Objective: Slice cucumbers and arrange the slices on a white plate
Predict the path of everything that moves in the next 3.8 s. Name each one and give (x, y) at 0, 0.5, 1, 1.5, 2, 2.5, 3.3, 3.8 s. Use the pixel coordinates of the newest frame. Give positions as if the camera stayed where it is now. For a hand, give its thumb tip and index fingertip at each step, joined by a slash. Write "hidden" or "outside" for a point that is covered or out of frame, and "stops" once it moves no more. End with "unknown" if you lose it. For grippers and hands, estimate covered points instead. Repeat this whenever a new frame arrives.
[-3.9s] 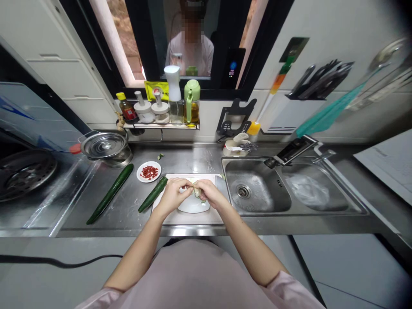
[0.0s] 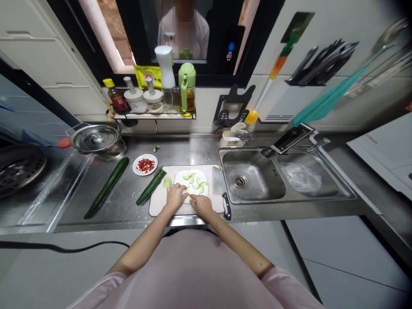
thin cucumber slice: (167, 182) (167, 182) (167, 182) (167, 182) (167, 182) (167, 182) (168, 181) (178, 174)
left hand: (188, 193)/(187, 189) (173, 191)/(173, 186) (172, 193)/(173, 188) (167, 191)/(165, 186) (167, 190)/(163, 185) (168, 189)/(164, 185) (166, 187)/(166, 184) (176, 175)/(173, 170)
right hand: (191, 200)/(191, 198) (210, 194)/(210, 194) (210, 195)/(208, 197) (211, 193)/(210, 195) (212, 190)/(210, 193) (210, 191)/(208, 194) (207, 193)/(205, 195) (201, 179)/(199, 180)

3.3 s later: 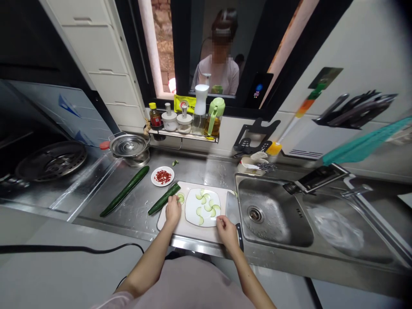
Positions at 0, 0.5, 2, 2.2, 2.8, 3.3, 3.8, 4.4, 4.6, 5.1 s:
thin cucumber slice: (180, 197) (193, 192) (206, 198) (206, 199) (206, 200) (207, 201) (204, 201) (202, 204) (201, 207) (201, 211)
left hand: (178, 203)/(178, 199) (191, 193)/(189, 187) (205, 197)/(205, 195) (204, 197)/(204, 196) (203, 200)/(204, 201) (204, 201)/(206, 202) (201, 199)/(201, 200) (202, 207)/(198, 198) (200, 211)/(197, 206) (196, 215)/(197, 215)
right hand: (219, 219)/(216, 221) (215, 203)/(214, 203) (207, 194)/(208, 198) (206, 195)/(208, 199) (207, 198)/(207, 201) (210, 200)/(210, 202) (208, 199)/(208, 202) (203, 206)/(206, 208) (201, 209)/(203, 210) (204, 211)/(203, 213)

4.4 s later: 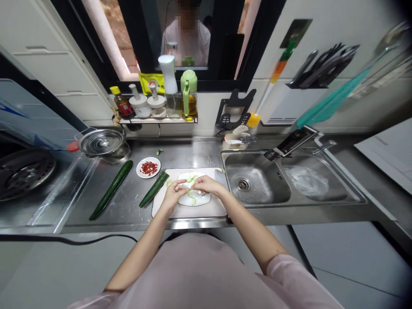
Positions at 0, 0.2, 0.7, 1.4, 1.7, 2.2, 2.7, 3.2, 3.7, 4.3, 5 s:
thin cucumber slice: (190, 186) (190, 189) (192, 193) (192, 193) (194, 196) stops
left hand: (190, 189)/(186, 181) (190, 193)/(187, 189) (188, 197)/(189, 197) (187, 196)/(187, 194) stops
right hand: (191, 187)/(195, 189) (191, 190)/(194, 191) (195, 192)/(195, 194) (197, 191)/(197, 190) (199, 198)/(199, 199) (195, 206)/(196, 206) (195, 206)/(195, 206) (195, 207)/(195, 206) (196, 207)/(196, 207) (195, 208)/(195, 206) (196, 206)/(194, 201)

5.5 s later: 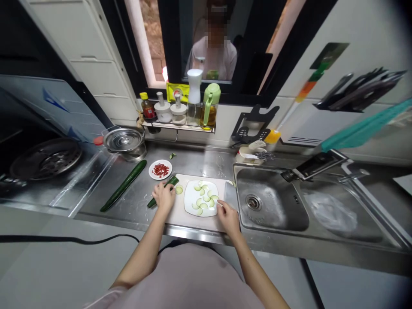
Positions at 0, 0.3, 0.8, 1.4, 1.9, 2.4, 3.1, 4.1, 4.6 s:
thin cucumber slice: (179, 190) (179, 190) (179, 190) (180, 189) (195, 181) (200, 177) (194, 181) stops
left hand: (174, 189)/(173, 187) (177, 191)/(176, 188) (177, 191)/(176, 187) (178, 189)/(179, 188) (195, 177)/(192, 177) (182, 166)/(182, 167) (192, 176)/(194, 175) (195, 182)/(191, 171) (196, 183)/(194, 171)
right hand: (219, 205)/(217, 202) (214, 208)/(211, 204) (215, 210)/(212, 207) (215, 209)/(211, 207) (210, 178)/(208, 177) (201, 173)/(202, 177) (197, 178)/(197, 181) (197, 182)/(196, 186) (198, 184)/(196, 187)

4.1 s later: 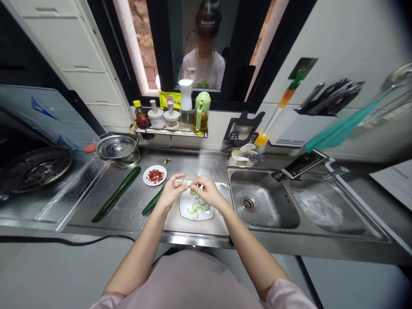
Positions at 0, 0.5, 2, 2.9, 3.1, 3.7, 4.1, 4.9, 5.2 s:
thin cucumber slice: (187, 183) (187, 184) (188, 196) stops
left hand: (190, 186)/(185, 175) (190, 186)/(189, 174) (185, 195)/(186, 190) (186, 198)/(186, 195) (186, 198)/(186, 195) (170, 188)/(168, 184) (167, 193)/(167, 190) (174, 191)/(175, 188) (174, 188)/(175, 187)
right hand: (192, 186)/(191, 189) (192, 187)/(191, 190) (191, 201)/(191, 200) (189, 204)/(188, 203) (189, 204)/(188, 203) (205, 193)/(205, 188) (220, 199)/(219, 196) (226, 205)/(224, 203) (222, 204)/(221, 203)

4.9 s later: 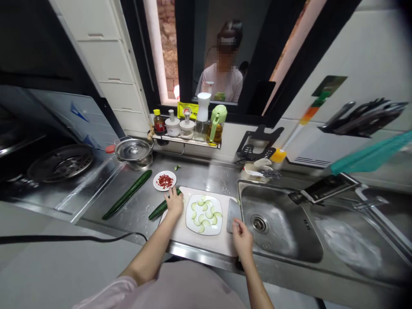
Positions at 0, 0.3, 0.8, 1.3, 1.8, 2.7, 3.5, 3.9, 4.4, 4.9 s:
thin cucumber slice: hidden hidden hidden (186, 197) (201, 205) (202, 201) (201, 201) (199, 202) (195, 207) (194, 210)
left hand: (181, 200)/(182, 196) (181, 196)/(183, 196) (182, 199)/(183, 197) (189, 198)/(189, 198) (204, 206)/(205, 203) (201, 202)/(201, 197) (200, 201)/(195, 198) (197, 203)/(194, 198) (191, 208)/(190, 207) (188, 209)/(189, 209)
right hand: (234, 223)/(233, 220) (230, 221)/(229, 219) (228, 221)/(225, 220) (223, 217)/(221, 217) (207, 196)/(201, 202) (206, 198)/(201, 207) (204, 199)/(205, 206) unknown

